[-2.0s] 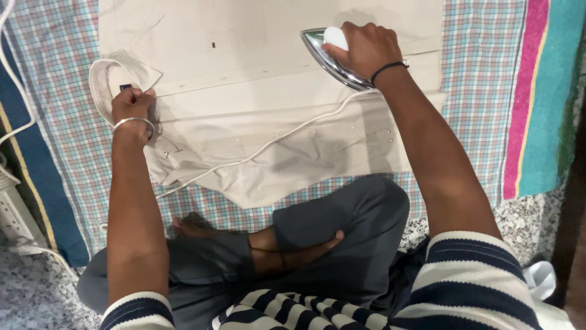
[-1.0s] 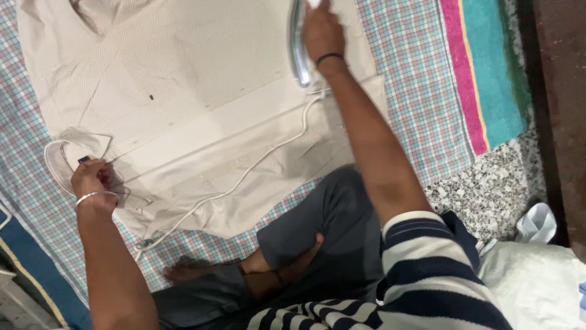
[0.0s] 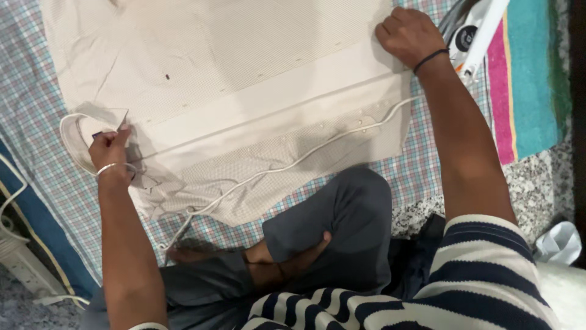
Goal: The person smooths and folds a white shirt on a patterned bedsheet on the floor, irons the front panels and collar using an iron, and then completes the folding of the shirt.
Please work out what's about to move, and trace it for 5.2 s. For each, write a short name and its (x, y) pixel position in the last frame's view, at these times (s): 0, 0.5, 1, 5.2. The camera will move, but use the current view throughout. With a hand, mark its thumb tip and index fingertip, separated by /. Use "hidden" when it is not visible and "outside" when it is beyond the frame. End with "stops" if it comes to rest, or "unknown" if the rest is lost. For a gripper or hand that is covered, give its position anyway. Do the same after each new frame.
white and chrome electric iron: (469, 39) (469, 39) (464, 51) hidden
off-white collared shirt: (233, 96) (237, 98) (238, 96) (249, 81)
left hand: (125, 131)/(120, 142) (126, 131)/(120, 142) (121, 132)/(110, 137) outside
right hand: (391, 34)/(392, 33) (393, 41)/(392, 42) (434, 29)/(447, 17) unknown

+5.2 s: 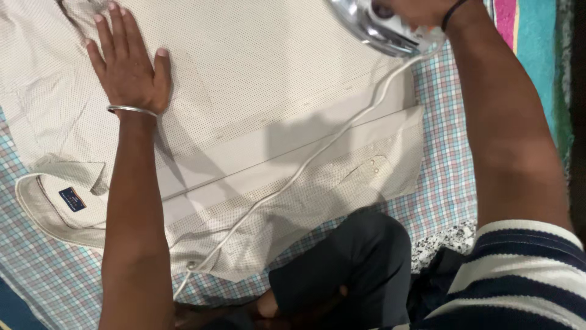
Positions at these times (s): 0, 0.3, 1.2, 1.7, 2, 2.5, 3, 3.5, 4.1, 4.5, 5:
white and chrome electric iron: hidden (319, 58) (370, 11) (324, 51) (294, 77) (187, 107) (168, 135) (152, 98) (178, 107) (199, 129) (164, 67)
left hand: (163, 50)/(121, 11) (163, 55)/(119, 12) (162, 56)/(120, 11) (169, 61)/(127, 14) (166, 73)/(120, 28) (180, 175)/(121, 150) (183, 175)/(106, 156) (194, 179)/(102, 158) (196, 179)/(105, 156) (198, 183)/(108, 158) (201, 182)/(115, 158)

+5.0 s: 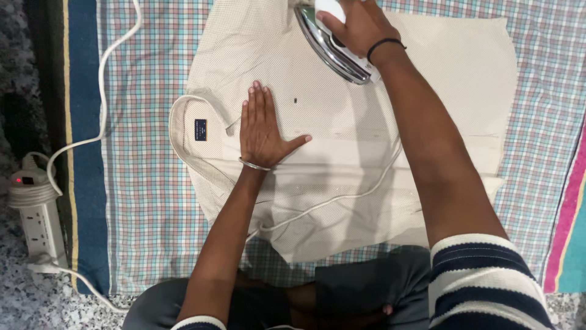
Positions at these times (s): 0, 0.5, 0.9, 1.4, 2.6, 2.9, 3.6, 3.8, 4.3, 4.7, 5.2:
white and chrome electric iron: (337, 42) (344, 42) (342, 39) (301, 72) (201, 81) (201, 83) (205, 84) (209, 78) (271, 84) (324, 71) (280, 81)
off-white collared shirt: (341, 133) (341, 133) (341, 133) (341, 133) (331, 123) (336, 122) (341, 114) (343, 114) (337, 120) (341, 122) (340, 126)
left hand: (311, 138)/(262, 88) (310, 138)/(262, 88) (310, 136)/(263, 86) (292, 128)/(258, 86) (210, 129)/(183, 106) (229, 122)/(200, 110) (224, 125)/(216, 125) (226, 125)/(220, 127) stops
right hand: (322, 20)/(338, 6) outside/(350, 15) outside/(348, 14) (288, 60)/(307, 54) (176, 77)/(195, 66) (176, 77)/(198, 66) (179, 76)/(201, 67) (180, 60)/(207, 55) (252, 74)/(275, 71) (309, 53)/(325, 57) (262, 75)/(283, 68)

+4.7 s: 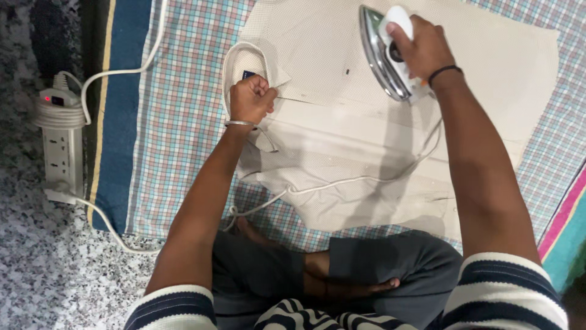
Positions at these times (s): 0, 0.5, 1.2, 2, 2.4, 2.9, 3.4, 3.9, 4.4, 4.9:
white and chrome electric iron: (392, 53) (345, 56) (310, 66) (300, 29) (402, 77) (327, 86) (303, 90) (300, 87) (297, 86) (313, 83)
off-white collared shirt: (383, 112) (383, 114) (378, 116) (379, 116) (384, 117) (378, 121) (378, 121) (384, 125) stops
left hand: (275, 90)/(270, 95) (276, 92)/(271, 96) (273, 93)/(267, 98) (275, 95)/(269, 99) (277, 94)/(272, 98) (273, 95)/(269, 99) (276, 91)/(269, 102) (267, 91)/(256, 87) (265, 91)/(249, 82) (266, 91)/(247, 83)
right hand: (384, 30)/(396, 38) (331, 45)/(350, 43) (293, 56)/(310, 49) (284, 5)/(300, 13) (398, 47)/(404, 60) (324, 56)/(327, 70) (302, 60)/(305, 75) (318, 47)/(311, 66) (312, 46)/(307, 64) (311, 51)/(324, 63)

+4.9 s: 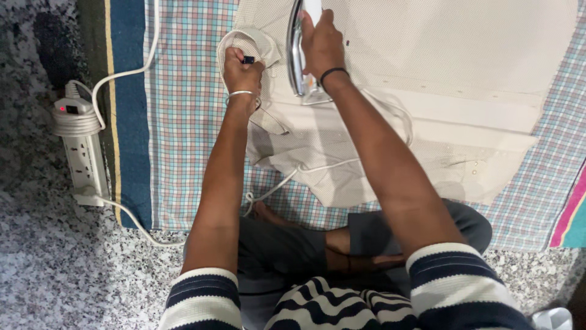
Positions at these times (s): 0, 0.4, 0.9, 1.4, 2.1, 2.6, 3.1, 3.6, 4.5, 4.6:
white and chrome electric iron: (308, 48) (333, 70) (341, 79) (369, 80) (419, 78) (420, 58) (543, 75) (492, 84) (351, 31) (331, 32)
off-white collared shirt: (390, 84) (387, 85) (386, 83) (383, 86) (371, 95) (376, 72) stops
left hand: (263, 64)/(243, 58) (263, 61)/(253, 65) (265, 62)/(258, 68) (259, 64)/(249, 69) (252, 64)/(241, 66) (336, 76)/(320, 55) (386, 54)/(383, 21) (355, 81)/(365, 46) (308, 90)/(304, 61) (308, 93)/(304, 69)
right hand: (301, 13)/(317, 24) (321, 53)/(334, 52) (330, 85)/(339, 76) (356, 87)/(358, 73) (416, 70)/(425, 67) (426, 33)/(436, 40) (574, 44)/(577, 49) (491, 91)/(494, 82) (344, 5)/(360, 15) (318, 10)/(337, 11)

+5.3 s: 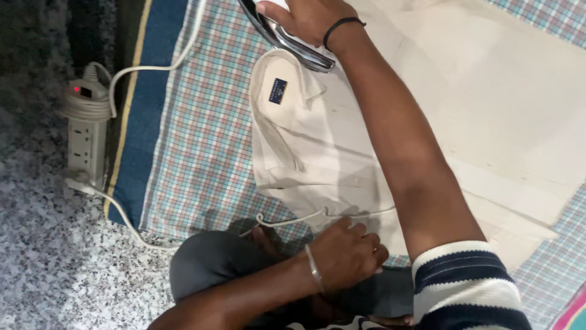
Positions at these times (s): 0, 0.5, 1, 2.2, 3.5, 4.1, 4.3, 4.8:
white and chrome electric iron: (286, 33) (309, 27) (352, 42) (325, 13) (452, 74) (477, 59) (493, 60) outside
left hand: (378, 272)/(374, 257) (378, 261)/(371, 244) (367, 240)/(357, 231) (371, 242)/(363, 234) (379, 240)/(366, 228) (382, 214)/(387, 199) (434, 106)/(451, 68) (457, 60)/(455, 12)
right hand: (263, 12)/(286, 9) outside (351, 14)/(362, 14) outside (458, 52)/(462, 56) (502, 20)/(498, 35) (522, 22)/(526, 33) outside

